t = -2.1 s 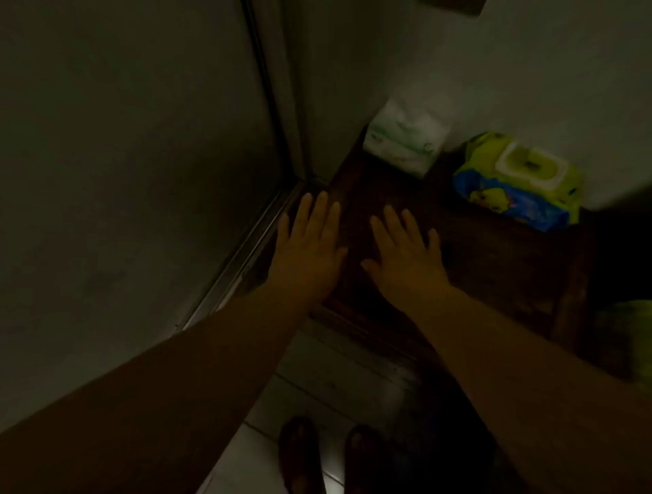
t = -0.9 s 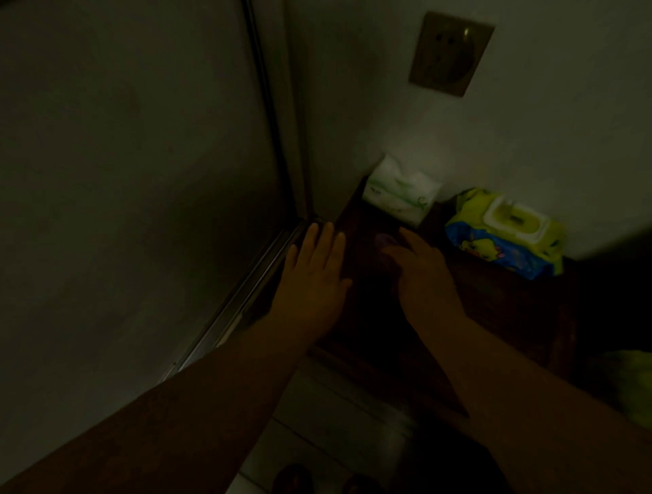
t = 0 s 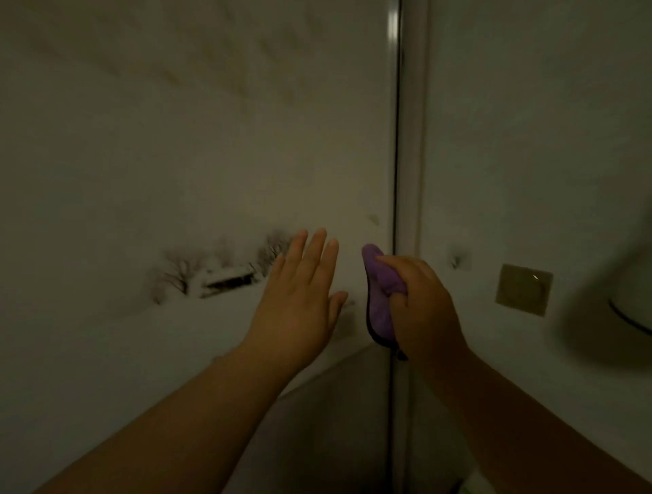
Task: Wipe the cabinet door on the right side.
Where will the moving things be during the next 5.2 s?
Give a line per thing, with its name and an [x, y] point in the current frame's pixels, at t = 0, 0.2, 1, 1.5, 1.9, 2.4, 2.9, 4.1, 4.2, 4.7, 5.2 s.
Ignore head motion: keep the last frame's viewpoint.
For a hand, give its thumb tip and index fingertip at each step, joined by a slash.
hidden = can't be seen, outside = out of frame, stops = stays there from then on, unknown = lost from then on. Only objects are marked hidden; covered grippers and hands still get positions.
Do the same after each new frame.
purple cloth with black trim: [382, 295] [315, 225] outside outside outside outside outside outside outside outside outside
left hand: [343, 290]/[328, 240] [267, 223]/[250, 165] outside unknown
right hand: [390, 279]/[375, 256] [325, 199]/[304, 176] outside outside outside outside outside outside outside outside outside

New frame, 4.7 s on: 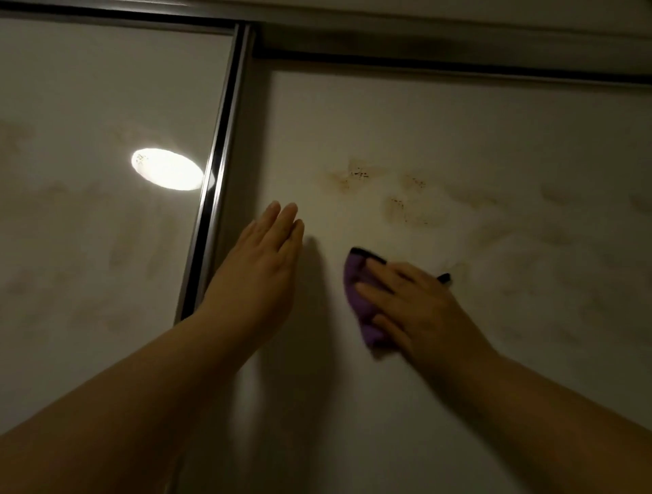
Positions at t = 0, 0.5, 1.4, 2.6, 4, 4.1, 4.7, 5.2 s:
purple cloth with black trim: [371, 297] [399, 262] [334, 176] [405, 205] [409, 386] [444, 368] [492, 266] [482, 218]
left hand: [281, 260]/[299, 204] [309, 256]/[305, 222] [295, 242]/[296, 199] [303, 255]/[299, 223] [334, 287]/[350, 246] [338, 291]/[351, 248] [389, 287]/[397, 243] [404, 272]/[396, 234]
right hand: [375, 313]/[364, 283] [403, 273]/[391, 247] [335, 179]/[329, 149] [403, 210]/[393, 187] [420, 411]/[395, 375] [452, 388]/[421, 361] [499, 281]/[484, 248] [480, 230]/[469, 200]

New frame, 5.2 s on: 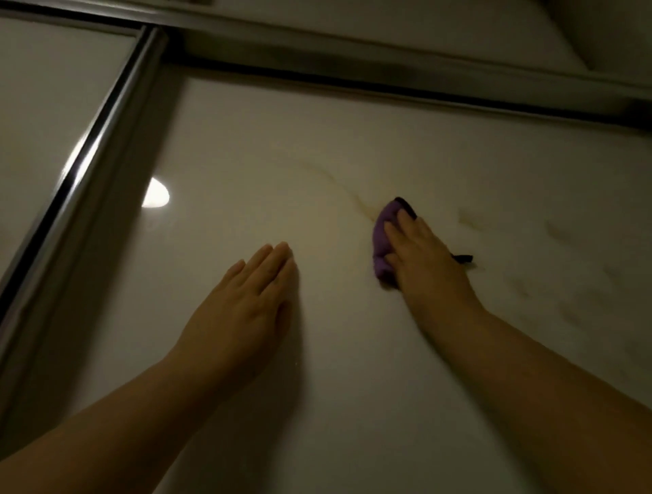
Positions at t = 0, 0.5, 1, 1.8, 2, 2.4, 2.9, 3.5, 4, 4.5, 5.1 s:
purple cloth with black trim: [391, 241] [361, 194] [351, 176] [375, 240] [454, 228] [424, 244] [417, 243] [475, 321] [480, 368] [517, 395] [552, 366]
left hand: [289, 299]/[292, 256] [261, 285]/[259, 244] [258, 275]/[257, 235] [331, 283]/[327, 229] [354, 294]/[342, 252] [379, 299]/[364, 259] [393, 302]/[377, 251] [400, 336]/[387, 285] [433, 341]/[420, 298] [469, 347]/[455, 303] [475, 343]/[459, 298]
right hand: [388, 254]/[380, 222] [354, 202]/[354, 176] [350, 183]/[346, 164] [375, 247]/[363, 214] [457, 235]/[447, 208] [428, 252]/[413, 219] [418, 252]/[406, 219] [483, 335]/[461, 298] [486, 388]/[461, 353] [525, 421]/[495, 379] [563, 386]/[533, 345]

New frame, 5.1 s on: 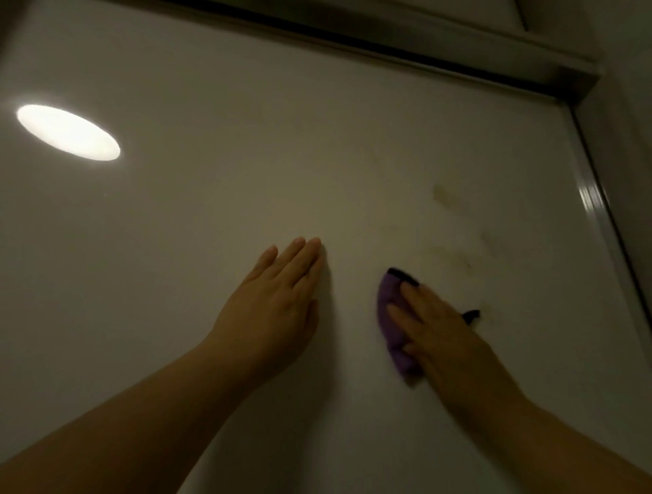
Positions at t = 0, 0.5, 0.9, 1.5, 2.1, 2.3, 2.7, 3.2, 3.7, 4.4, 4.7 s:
purple cloth with black trim: [401, 322] [392, 278] [397, 205] [401, 148] [368, 135] [366, 192] [371, 179] [463, 192] [473, 262] [444, 289] [499, 322]
left hand: [315, 296]/[318, 253] [326, 283]/[328, 239] [347, 267]/[347, 226] [358, 236]/[356, 200] [327, 215]/[321, 180] [330, 218]/[322, 180] [344, 229]/[337, 192] [387, 256]/[381, 216] [420, 283]/[413, 241] [377, 280]/[373, 243] [378, 282]/[373, 244]
right hand: [406, 340]/[389, 302] [400, 296]/[386, 264] [394, 210]/[399, 181] [398, 159]/[397, 138] [362, 140]/[363, 116] [363, 203]/[351, 169] [366, 188]/[359, 155] [462, 201]/[458, 172] [467, 277]/[466, 237] [436, 311]/[430, 266] [497, 343]/[491, 298]

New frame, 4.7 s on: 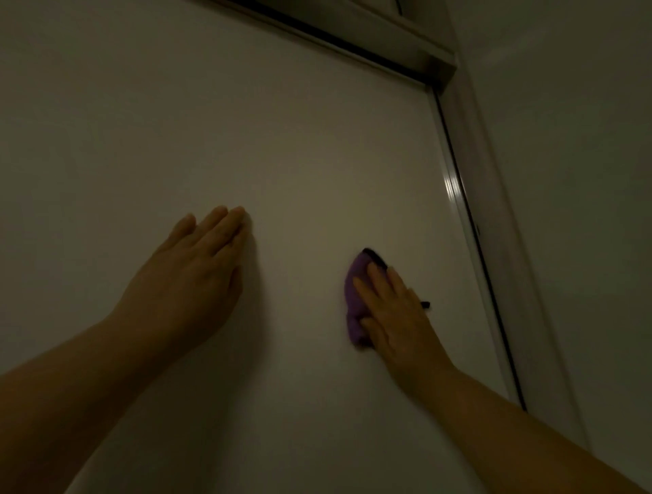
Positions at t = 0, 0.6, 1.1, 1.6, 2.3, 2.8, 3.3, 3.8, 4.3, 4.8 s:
purple cloth with black trim: [366, 296] [398, 239] [405, 242] [321, 185] [243, 251] [74, 259] [193, 263] [290, 322] [74, 400] outside
left hand: [237, 267]/[236, 225] [254, 264]/[256, 230] [266, 250]/[268, 214] [252, 231]/[253, 197] [154, 237]/[163, 195] outside outside outside outside outside
right hand: [365, 316]/[359, 273] [391, 240]/[399, 214] [398, 249]/[401, 219] [313, 195]/[313, 161] [238, 274]/[226, 232] [49, 289]/[60, 234] [163, 285]/[194, 244] [277, 348]/[284, 301] [8, 454]/[68, 371] outside

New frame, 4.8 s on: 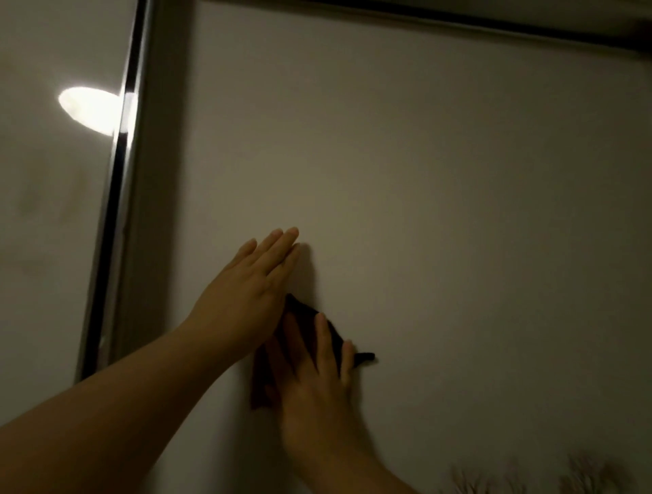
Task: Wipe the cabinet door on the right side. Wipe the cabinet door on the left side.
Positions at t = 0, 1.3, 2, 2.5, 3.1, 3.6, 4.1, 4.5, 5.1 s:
purple cloth with black trim: [297, 348] [226, 216] [223, 106] [225, 147] [188, 173] [91, 190] [85, 98] [43, 88] [23, 80]
left hand: [279, 287]/[293, 245] [121, 216]/[138, 178] [113, 222]/[136, 181] [116, 224]/[137, 180] [45, 194]/[75, 155] outside outside outside outside
right hand: [268, 389]/[271, 328] [208, 238]/[213, 201] [206, 120]/[213, 84] [216, 156]/[211, 122] [192, 172]/[183, 150] [89, 205]/[83, 153] [64, 113]/[64, 56] [21, 88]/[29, 49] [2, 82]/[13, 43]

